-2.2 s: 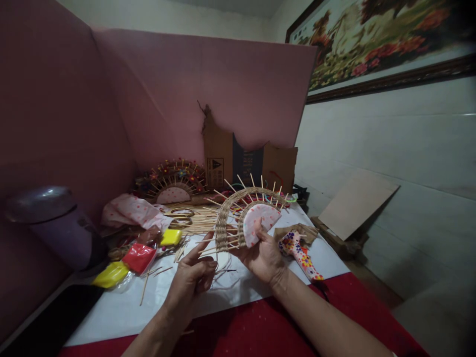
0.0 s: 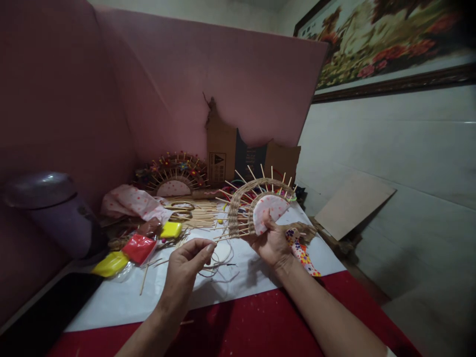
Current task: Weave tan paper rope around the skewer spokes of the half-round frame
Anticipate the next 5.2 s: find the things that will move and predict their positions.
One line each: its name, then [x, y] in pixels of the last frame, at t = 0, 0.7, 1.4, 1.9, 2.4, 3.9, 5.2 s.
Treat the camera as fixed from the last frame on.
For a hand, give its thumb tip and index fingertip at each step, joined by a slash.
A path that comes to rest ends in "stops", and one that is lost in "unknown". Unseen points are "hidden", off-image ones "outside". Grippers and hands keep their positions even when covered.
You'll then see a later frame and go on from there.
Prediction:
half-round woven skewer frame with pink center: [260, 204] [259, 203] [258, 203] [257, 204] [259, 205] [251, 211] [254, 208]
left hand: [214, 245]/[214, 248] [215, 247]/[215, 253] [219, 258]/[224, 256] [217, 256]/[225, 255] [214, 255]/[218, 250] [214, 246]/[201, 257] [208, 245]/[201, 251]
right hand: [263, 210]/[252, 209] [259, 211]/[252, 211] [258, 213]/[250, 215] [257, 214]/[249, 216] [260, 210]/[249, 212] [254, 214]/[241, 219] [256, 215]/[248, 214]

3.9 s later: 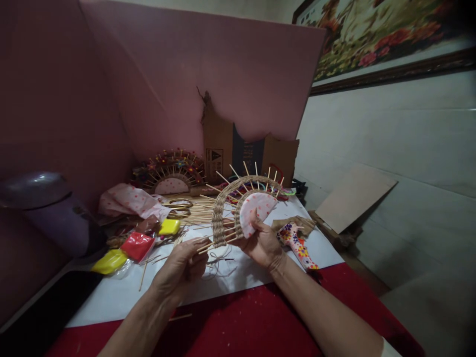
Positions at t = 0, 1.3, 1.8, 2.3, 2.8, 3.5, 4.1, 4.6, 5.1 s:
left hand: [210, 242]/[197, 253] [204, 241]/[197, 248] [204, 236]/[199, 239] [202, 235]/[199, 242] [211, 245]/[214, 244] [205, 242]/[207, 240] [199, 235]/[193, 235] [210, 241]/[209, 238] [212, 243]/[210, 241]

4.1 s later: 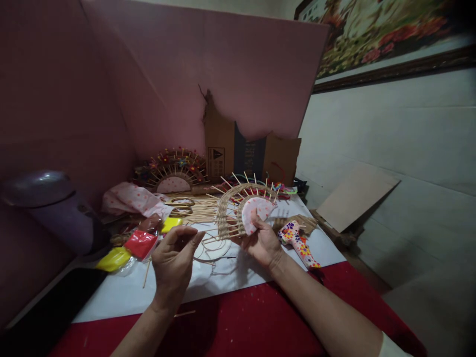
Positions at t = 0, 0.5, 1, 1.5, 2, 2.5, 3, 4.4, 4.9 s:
left hand: [202, 233]/[196, 233] [213, 239]/[212, 236] [215, 241]/[213, 239] [214, 241]/[212, 237] [214, 239]/[213, 236] [210, 239]/[210, 239] [210, 236]/[208, 240] [208, 236]/[203, 244] [212, 242]/[212, 248]
right hand: [251, 209]/[239, 213] [249, 211]/[237, 215] [251, 211]/[238, 214] [252, 210]/[239, 210] [253, 210]/[238, 208] [253, 209]/[241, 208] [250, 210]/[238, 213] [246, 211]/[237, 216] [242, 214]/[234, 220]

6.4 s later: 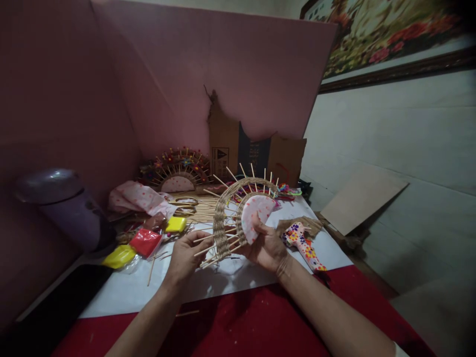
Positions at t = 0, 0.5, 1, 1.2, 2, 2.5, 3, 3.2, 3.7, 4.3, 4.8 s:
half-round woven skewer frame with pink center: [245, 212] [244, 214] [252, 206] [251, 206] [255, 205] [254, 205] [253, 205] [254, 205] [239, 217] [240, 222] [241, 221]
tan paper rope: [208, 261] [216, 266] [217, 257] [218, 256] [221, 255] [220, 255] [220, 255] [218, 255] [211, 266] [209, 273] [210, 275]
left hand: [218, 239]/[213, 242] [226, 246]/[228, 240] [201, 238]/[208, 228] [203, 234]/[211, 228] [220, 239]/[215, 237] [217, 235]/[214, 236] [218, 241]/[215, 240] [205, 241]/[204, 228] [217, 244]/[213, 235] [218, 245]/[211, 243] [212, 252]/[214, 243]
right hand: [250, 215]/[234, 222] [248, 217]/[232, 225] [253, 211]/[240, 209] [253, 211]/[239, 209] [256, 210]/[241, 208] [255, 210]/[242, 208] [253, 212]/[239, 209] [255, 211]/[241, 209] [248, 218]/[229, 227] [246, 222]/[230, 233] [248, 220]/[232, 234]

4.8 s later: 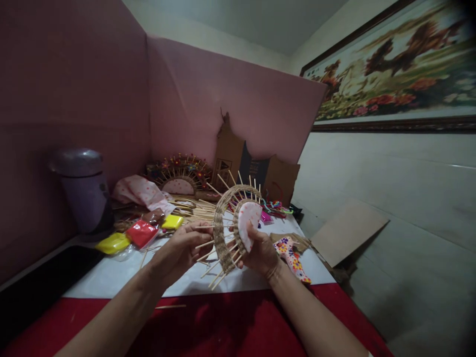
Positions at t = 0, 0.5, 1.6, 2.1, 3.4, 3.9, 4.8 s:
half-round woven skewer frame with pink center: [239, 221] [239, 221] [247, 207] [243, 208] [239, 210] [244, 213] [246, 215]
left hand: [212, 240]/[215, 232] [222, 238]/[223, 227] [206, 228]/[194, 215] [208, 233]/[212, 228] [205, 227]/[209, 229] [204, 223]/[199, 231] [230, 247]/[226, 253]
right hand: [245, 222]/[229, 232] [252, 217]/[230, 225] [242, 224]/[238, 225] [237, 227]/[232, 226] [238, 231]/[233, 229] [250, 218]/[245, 225] [253, 218]/[237, 224]

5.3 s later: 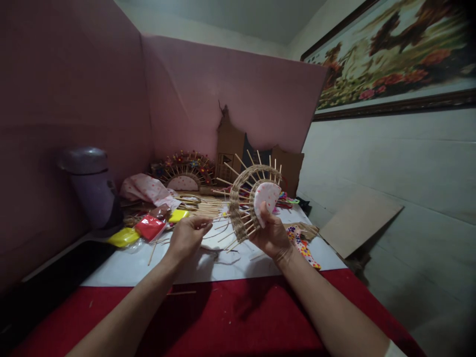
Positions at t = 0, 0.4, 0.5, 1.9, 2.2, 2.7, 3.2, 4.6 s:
half-round woven skewer frame with pink center: [255, 198] [256, 198] [258, 197] [262, 197] [257, 197] [252, 199] [246, 203] [246, 202]
left hand: [215, 226]/[215, 222] [221, 231]/[227, 221] [220, 227]/[223, 223] [188, 212]/[187, 207] [209, 206]/[213, 198] [232, 209]/[233, 208] [226, 220]/[228, 215] [210, 215]/[207, 219]
right hand: [261, 201]/[251, 208] [261, 201]/[250, 205] [262, 200]/[252, 204] [267, 198]/[258, 201] [264, 199]/[254, 203] [260, 201]/[249, 208] [251, 207]/[240, 212] [251, 209]/[239, 213]

